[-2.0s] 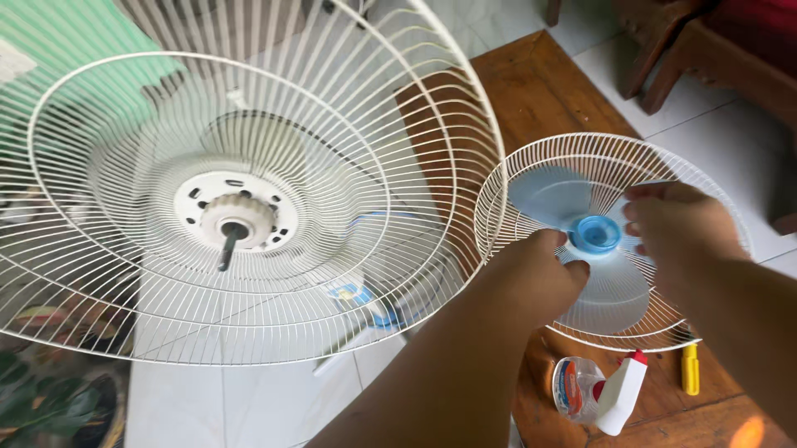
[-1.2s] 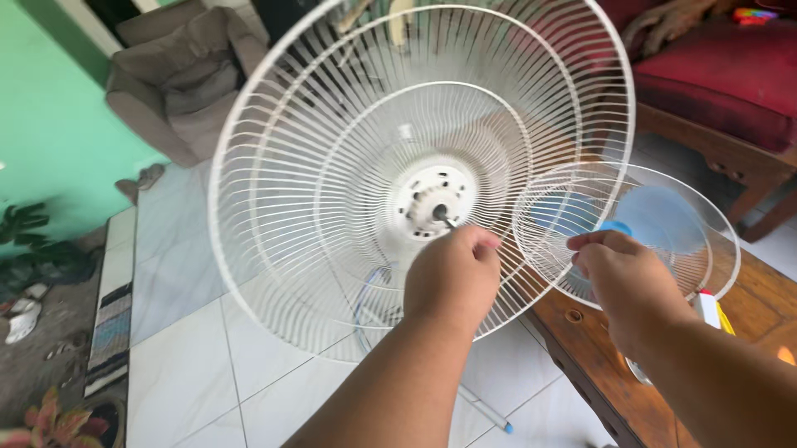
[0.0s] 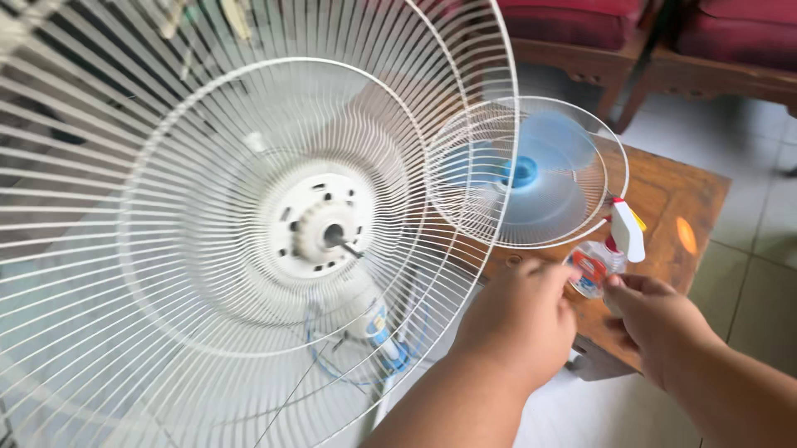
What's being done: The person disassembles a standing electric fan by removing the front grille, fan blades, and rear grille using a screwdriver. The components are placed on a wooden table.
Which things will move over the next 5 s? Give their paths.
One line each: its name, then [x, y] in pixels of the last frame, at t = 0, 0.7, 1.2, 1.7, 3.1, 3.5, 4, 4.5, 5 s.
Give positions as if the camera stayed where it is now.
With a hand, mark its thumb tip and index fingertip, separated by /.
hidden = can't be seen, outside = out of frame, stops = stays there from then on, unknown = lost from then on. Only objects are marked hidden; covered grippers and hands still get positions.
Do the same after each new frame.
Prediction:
white wire rear fan grille: [311, 214] [311, 214] [311, 214] [311, 214] [300, 201] [286, 203] [277, 206] [285, 197] [277, 202]
white ribbed plastic lock nut: [326, 233] [326, 233] [326, 233] [326, 233] [323, 222] [312, 223] [317, 225] [337, 220] [325, 222]
small white blade cap: [546, 291] [599, 338] [596, 338] [594, 333] hidden hidden hidden hidden hidden
left hand: [564, 301]/[572, 274] [528, 351]/[528, 335] [515, 345]/[515, 333] [533, 345]/[532, 331] [119, 131]/[82, 33] [90, 130]/[90, 48] [94, 121]/[92, 50] [132, 125]/[124, 61] [127, 128]/[113, 52]
right hand: [605, 280]/[608, 288] [595, 343]/[596, 327] [595, 352]/[594, 328] [604, 344]/[604, 334] [340, 193]/[358, 226] [330, 196]/[352, 224] [337, 206]/[373, 212] [362, 174]/[360, 226] [348, 192]/[362, 220]

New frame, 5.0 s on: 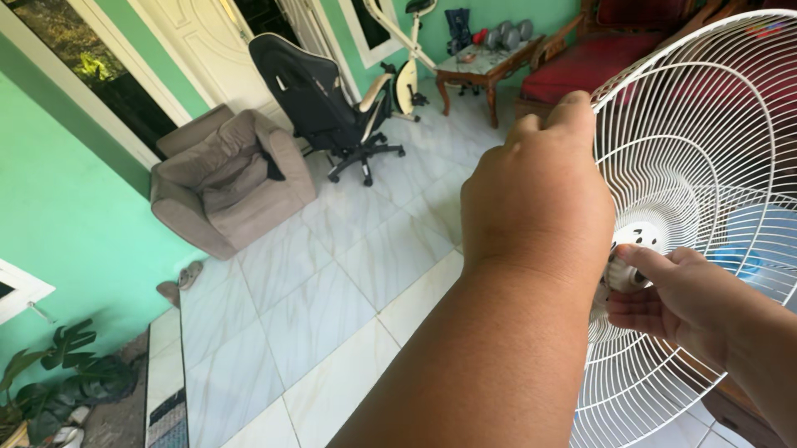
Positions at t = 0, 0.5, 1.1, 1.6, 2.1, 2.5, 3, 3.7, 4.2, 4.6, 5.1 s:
white wire rear fan grille: [638, 246] [635, 249] [629, 259] [633, 256] [636, 256] [636, 256] [629, 252] [625, 254] stops
left hand: [565, 161]/[568, 99] [562, 160]/[560, 103] [540, 164]/[556, 104] [541, 167]/[560, 105] [537, 166]/[560, 104] [538, 167]/[561, 106] [533, 167]/[557, 103] [517, 182]/[535, 141] [513, 188]/[528, 148] [516, 195]/[534, 156] [517, 192]/[532, 148]
right hand: [625, 245]/[620, 276] [610, 264]/[643, 269] [619, 272]/[669, 267] [615, 293]/[660, 276] [619, 267]/[665, 287] [613, 292]/[663, 263] [627, 266]/[680, 272] [616, 299]/[648, 248] [606, 283]/[655, 276] [619, 307]/[637, 269] [622, 265]/[641, 280]

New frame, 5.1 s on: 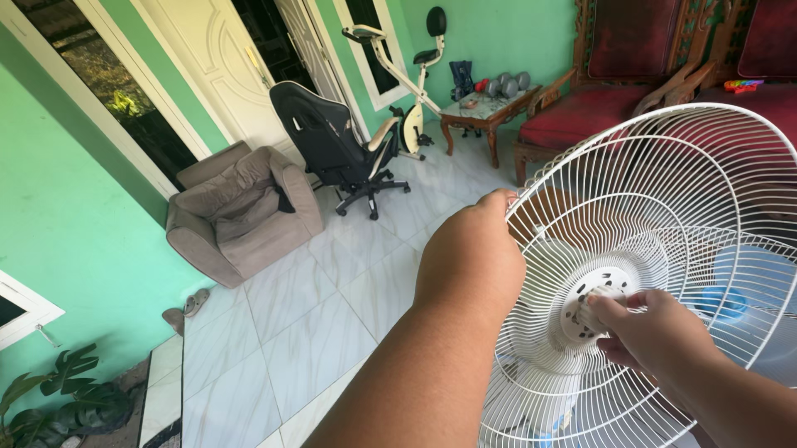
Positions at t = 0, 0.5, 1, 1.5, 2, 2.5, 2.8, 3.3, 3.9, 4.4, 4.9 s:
right hand: [597, 300]/[618, 315] [594, 339]/[616, 292] [588, 305]/[618, 343] [575, 334]/[644, 276] [589, 332]/[625, 295] [590, 299]/[600, 328] [603, 341]/[610, 290] [591, 315]/[627, 333] [614, 305]/[654, 317] [589, 338]/[624, 289] [598, 296]/[608, 328]

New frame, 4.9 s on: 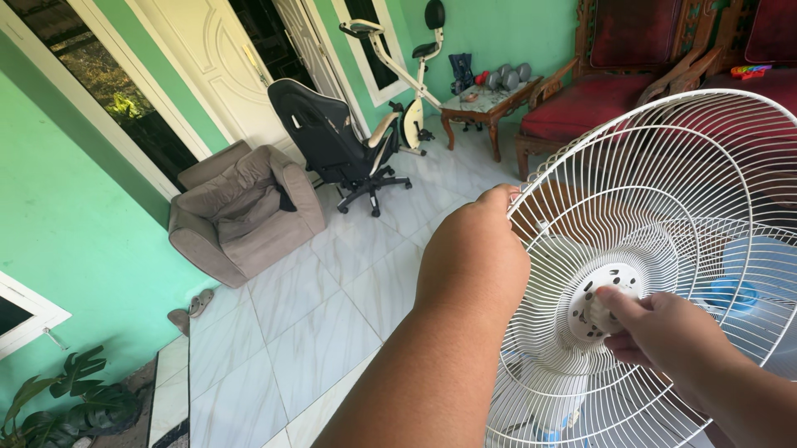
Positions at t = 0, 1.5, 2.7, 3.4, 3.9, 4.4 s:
white wire rear fan grille: [606, 289] [616, 293] [647, 290] [633, 300] [626, 306] [622, 301]
left hand: [492, 232]/[510, 195] [555, 187]/[511, 196] [570, 193]/[528, 204] [567, 196]/[522, 211] [565, 199]/[524, 217] [565, 195]/[532, 219]
right hand: [603, 288]/[613, 319] [610, 291]/[612, 330] [601, 329]/[621, 280] [608, 341]/[607, 289] [608, 296]/[619, 325] [611, 339]/[618, 297]

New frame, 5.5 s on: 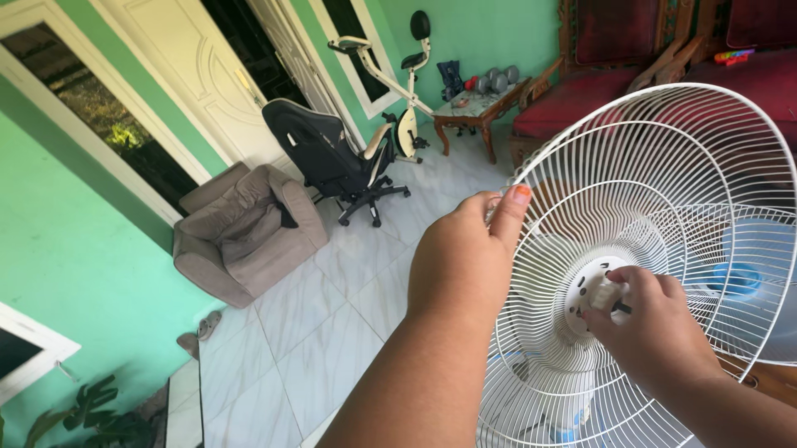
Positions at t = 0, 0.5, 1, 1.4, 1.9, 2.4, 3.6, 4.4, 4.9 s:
white wire rear fan grille: [600, 284] [595, 288] [589, 288] [620, 293] [679, 303] [748, 194] [743, 265] [699, 271] [690, 272]
white ribbed plastic lock nut: [608, 295] [629, 300] [642, 300] [650, 302] [737, 288] outside outside outside outside
left hand: [520, 186]/[500, 206] [519, 190]/[491, 206] [512, 188]/[486, 191] [522, 169]/[503, 179] [518, 151]/[503, 185] [573, 109]/[558, 147] [652, 263]/[660, 288] [624, 296]/[620, 307] [620, 309]/[619, 319]
right hand: [585, 316]/[623, 280] [604, 321]/[649, 282] [615, 317]/[650, 283] [618, 321]/[652, 282] [706, 288]/[743, 264] outside outside outside outside

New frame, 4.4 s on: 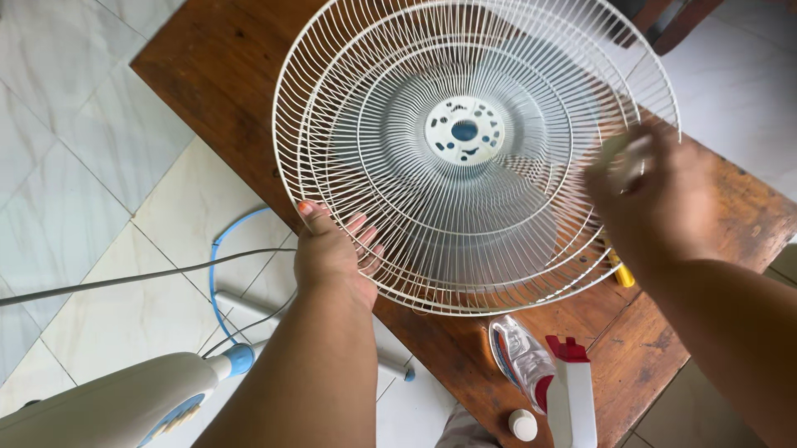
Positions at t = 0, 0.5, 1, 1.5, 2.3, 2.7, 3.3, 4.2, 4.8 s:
white ribbed plastic lock nut: [623, 162] [624, 288] [590, 316] [583, 325] hidden hidden hidden hidden hidden
left hand: [301, 204]/[326, 208] [306, 222]/[333, 221] [342, 239]/[348, 230] [363, 284]/[301, 244] outside outside outside [36, 433]/[63, 412] [136, 378]/[151, 362]
right hand: [610, 165]/[640, 147] [605, 291]/[642, 271] [584, 339]/[593, 291] [648, 288]/[678, 248] [356, 427]/[395, 415] outside outside outside [168, 431]/[198, 390]

